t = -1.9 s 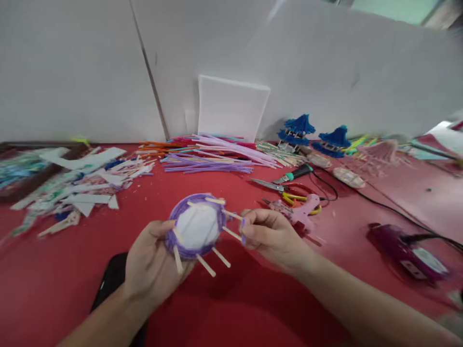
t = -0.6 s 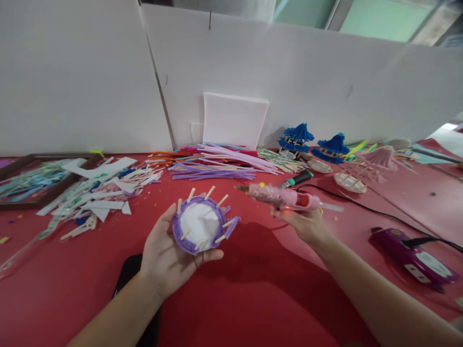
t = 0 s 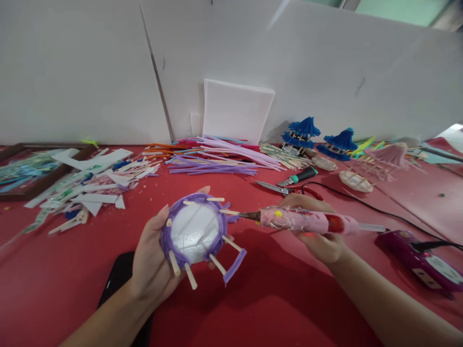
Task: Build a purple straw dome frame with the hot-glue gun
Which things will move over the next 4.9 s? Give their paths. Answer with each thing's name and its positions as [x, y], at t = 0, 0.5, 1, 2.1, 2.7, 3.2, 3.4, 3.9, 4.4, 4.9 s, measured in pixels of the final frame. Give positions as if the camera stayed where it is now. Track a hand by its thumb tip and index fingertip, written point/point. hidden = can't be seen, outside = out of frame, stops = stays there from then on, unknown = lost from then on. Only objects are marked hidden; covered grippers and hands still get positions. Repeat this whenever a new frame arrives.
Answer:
round purple frame with wooden sticks: [195, 229] [196, 230] [197, 231] [201, 228] [199, 232] [200, 233] [200, 233] [200, 233] [197, 230] [191, 221]
pink hot-glue gun: [305, 221] [305, 219] [306, 215] [290, 199] [298, 212] [296, 212] [296, 212] [297, 212] [275, 201] [268, 201]
short purple straw piece: [235, 266] [236, 265] [236, 266] [225, 244] [216, 269] [219, 272] [219, 271] [219, 270] [210, 264] [213, 228]
left hand: [179, 205]/[202, 189] [179, 206]/[205, 189] [179, 205]/[207, 191] [183, 201]/[218, 210] [182, 204]/[207, 191] [183, 206]/[208, 193] [182, 205]/[207, 192] [183, 205]/[207, 192] [183, 205]/[211, 198] [165, 201]/[194, 198]
right hand: [290, 225]/[281, 221] [292, 224]/[283, 223] [292, 222]/[288, 225] [278, 215]/[275, 219] [280, 218]/[281, 223] [280, 218]/[284, 225] [282, 218]/[285, 227] [283, 218]/[286, 229] [279, 212]/[273, 211] [275, 204]/[260, 198]

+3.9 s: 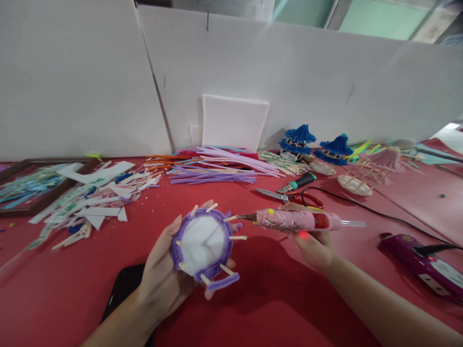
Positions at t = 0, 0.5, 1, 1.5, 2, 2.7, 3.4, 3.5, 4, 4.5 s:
round purple frame with wooden sticks: [203, 244] [200, 241] [193, 232] [186, 230] [191, 233] [201, 243] [211, 250] [212, 251] stops
pink hot-glue gun: [297, 221] [275, 210] [268, 210] [277, 211] stops
short purple straw piece: [223, 282] [214, 276] [215, 238] [209, 228] [215, 240] [237, 272] [250, 270] [252, 273] [254, 280] [255, 283]
short purple straw piece: hidden hidden hidden hidden [234, 238] [257, 225] [262, 222] [261, 227] [257, 232] [255, 234]
left hand: [185, 217]/[208, 202] [185, 216]/[212, 209] [168, 213]/[196, 209] [163, 212]/[187, 202] [171, 209]/[194, 203] [185, 214]/[209, 203] [201, 227]/[222, 220] [202, 228]/[224, 222] [207, 228]/[227, 224] [209, 231]/[227, 223]
right hand: [284, 226]/[288, 237] [280, 220]/[274, 219] [276, 212]/[261, 206] [227, 240]/[222, 237] [243, 240]/[239, 246] [252, 228]/[255, 227] [260, 223]/[263, 228] [259, 226]/[263, 231] [255, 232]/[265, 239] [254, 232]/[261, 240]

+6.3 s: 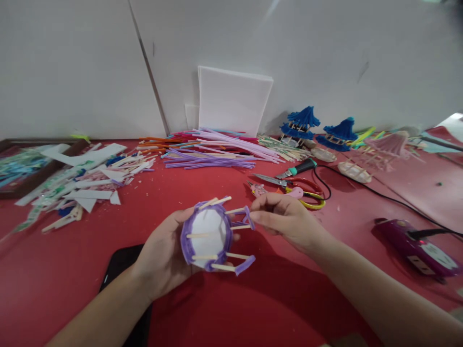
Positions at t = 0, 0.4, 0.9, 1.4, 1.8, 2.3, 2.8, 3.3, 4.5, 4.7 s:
round purple frame with wooden sticks: [207, 235] [201, 219] [194, 215] [193, 216] [194, 216] [193, 216] [196, 216] [196, 223] [200, 227] [199, 227]
pink hot-glue gun: [273, 193] [273, 193] [273, 193] [273, 193] [273, 193] [273, 193] [273, 193] [281, 186] [303, 209] [303, 208]
short purple straw piece: [245, 265] [237, 222] [221, 211] [217, 213] [218, 213] [215, 213] [214, 210] [205, 244] [202, 276] [202, 276]
short purple straw piece: [249, 218] [237, 194] [228, 187] [227, 188] [228, 189] [227, 188] [226, 189] [236, 217] [242, 242] [242, 242]
left hand: [200, 210]/[219, 205] [183, 196]/[201, 193] [180, 197]/[197, 192] [184, 198]/[196, 194] [187, 199]/[197, 193] [185, 196]/[198, 195] [178, 197]/[199, 193] [181, 196]/[203, 193] [187, 205]/[208, 194] [186, 206]/[205, 195]
right hand: [250, 213]/[256, 215] [255, 210]/[267, 213] [270, 200]/[276, 205] [261, 206]/[260, 210] [261, 212]/[264, 215] [261, 216]/[262, 211] [285, 193]/[267, 184] [283, 199]/[274, 191] [288, 218]/[289, 222] [289, 217]/[289, 223]

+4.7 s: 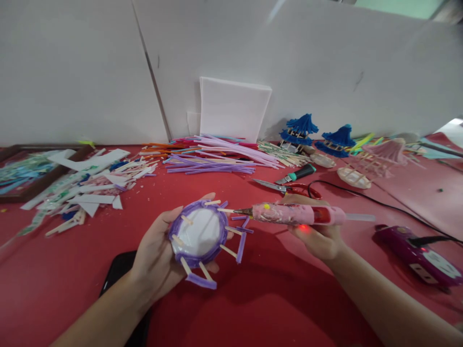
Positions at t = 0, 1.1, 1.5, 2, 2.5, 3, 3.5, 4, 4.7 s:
round purple frame with wooden sticks: [200, 232] [203, 237] [204, 239] [205, 241] [206, 239] [205, 241] [202, 235] [192, 228] [197, 234]
pink hot-glue gun: [298, 215] [300, 210] [301, 214] [303, 214] [302, 211] [303, 211] [283, 202] [269, 201] [269, 201]
short purple straw piece: [202, 281] [212, 287] [213, 292] [215, 293] [216, 292] [214, 293] [211, 274] [206, 241] [219, 254]
short purple straw piece: [242, 248] [248, 253] [250, 259] [250, 260] [251, 260] [250, 260] [246, 246] [227, 209] [239, 219]
left hand: [188, 211]/[206, 200] [193, 212]/[214, 205] [195, 211]/[218, 206] [197, 212]/[216, 207] [198, 213]/[215, 206] [197, 214]/[213, 207] [192, 209]/[216, 202] [180, 203]/[189, 200] [188, 203]/[209, 200]
right hand: [288, 223]/[289, 229] [288, 219]/[289, 226] [289, 224]/[291, 231] [289, 224]/[288, 229] [288, 222]/[292, 229] [290, 221]/[292, 227] [289, 214]/[275, 203] [257, 219]/[250, 214] [257, 216]/[247, 216]

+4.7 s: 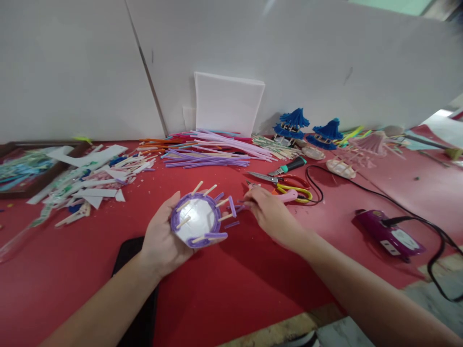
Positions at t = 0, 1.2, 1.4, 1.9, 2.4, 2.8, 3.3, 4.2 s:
round purple frame with wooden sticks: [195, 220] [210, 233] [212, 234] [213, 238] stops
short purple straw piece: [216, 236] [235, 247] [236, 247] [237, 257] [239, 261] [239, 262] [237, 264] [235, 266]
short purple straw piece: [232, 206] [253, 235] [254, 237] [256, 246] [257, 250] [257, 252] stops
short purple straw piece: [245, 205] [252, 202] [251, 205] [250, 208] [249, 212] stops
left hand: [187, 194]/[205, 190] [207, 206]/[225, 213] [208, 207]/[225, 214] [210, 208]/[232, 223] [212, 210]/[235, 228] stops
right hand: [250, 204]/[240, 205] [251, 202]/[253, 205] [248, 207]/[250, 208] [248, 208]/[249, 211] [246, 211]/[249, 215] stops

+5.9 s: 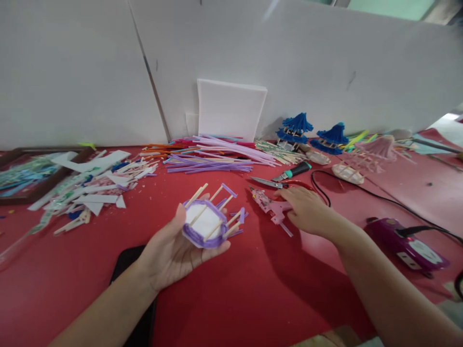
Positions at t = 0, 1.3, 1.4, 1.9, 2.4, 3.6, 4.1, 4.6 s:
round purple frame with wooden sticks: [204, 224] [205, 237] [206, 237] [205, 236] [205, 236] [209, 243] stops
pink hot-glue gun: [273, 206] [288, 205] [288, 206] [287, 206] [287, 205] hidden [287, 210] [287, 210]
short purple straw piece: hidden [194, 216] [196, 217] [195, 217] [195, 217] [207, 225] stops
short purple straw piece: [242, 216] [217, 264] [219, 265] [217, 266] [217, 266] [225, 276] stops
short purple straw piece: [229, 190] [248, 236] [249, 236] [248, 238] [248, 237] [254, 249] stops
left hand: [188, 201]/[214, 198] [185, 206]/[229, 229] [186, 206]/[230, 231] [185, 206]/[230, 230] [187, 206]/[230, 229] [193, 208]/[236, 242] [194, 209]/[236, 254] [192, 210]/[230, 260]
right hand: [294, 208]/[276, 198] [280, 214]/[284, 218] [281, 214]/[287, 220] [282, 213]/[291, 222] [282, 215]/[292, 221] unknown

